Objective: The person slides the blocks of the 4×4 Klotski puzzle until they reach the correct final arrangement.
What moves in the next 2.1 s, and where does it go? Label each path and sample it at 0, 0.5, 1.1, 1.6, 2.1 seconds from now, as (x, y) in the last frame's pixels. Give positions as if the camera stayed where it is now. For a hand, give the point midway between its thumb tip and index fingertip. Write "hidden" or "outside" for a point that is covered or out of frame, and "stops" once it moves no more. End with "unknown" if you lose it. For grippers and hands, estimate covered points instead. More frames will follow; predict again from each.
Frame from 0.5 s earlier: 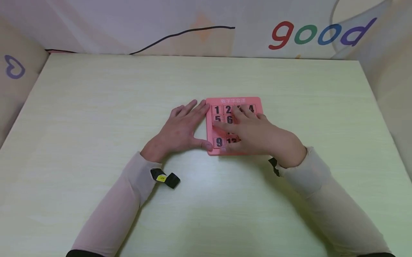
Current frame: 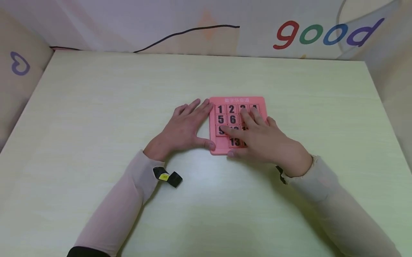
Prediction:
pink number 13 tile: (235, 142) (235, 142) (233, 142) (222, 143) (222, 142)
right hand: (226, 142) (233, 142) (232, 155) (228, 153) (244, 153)

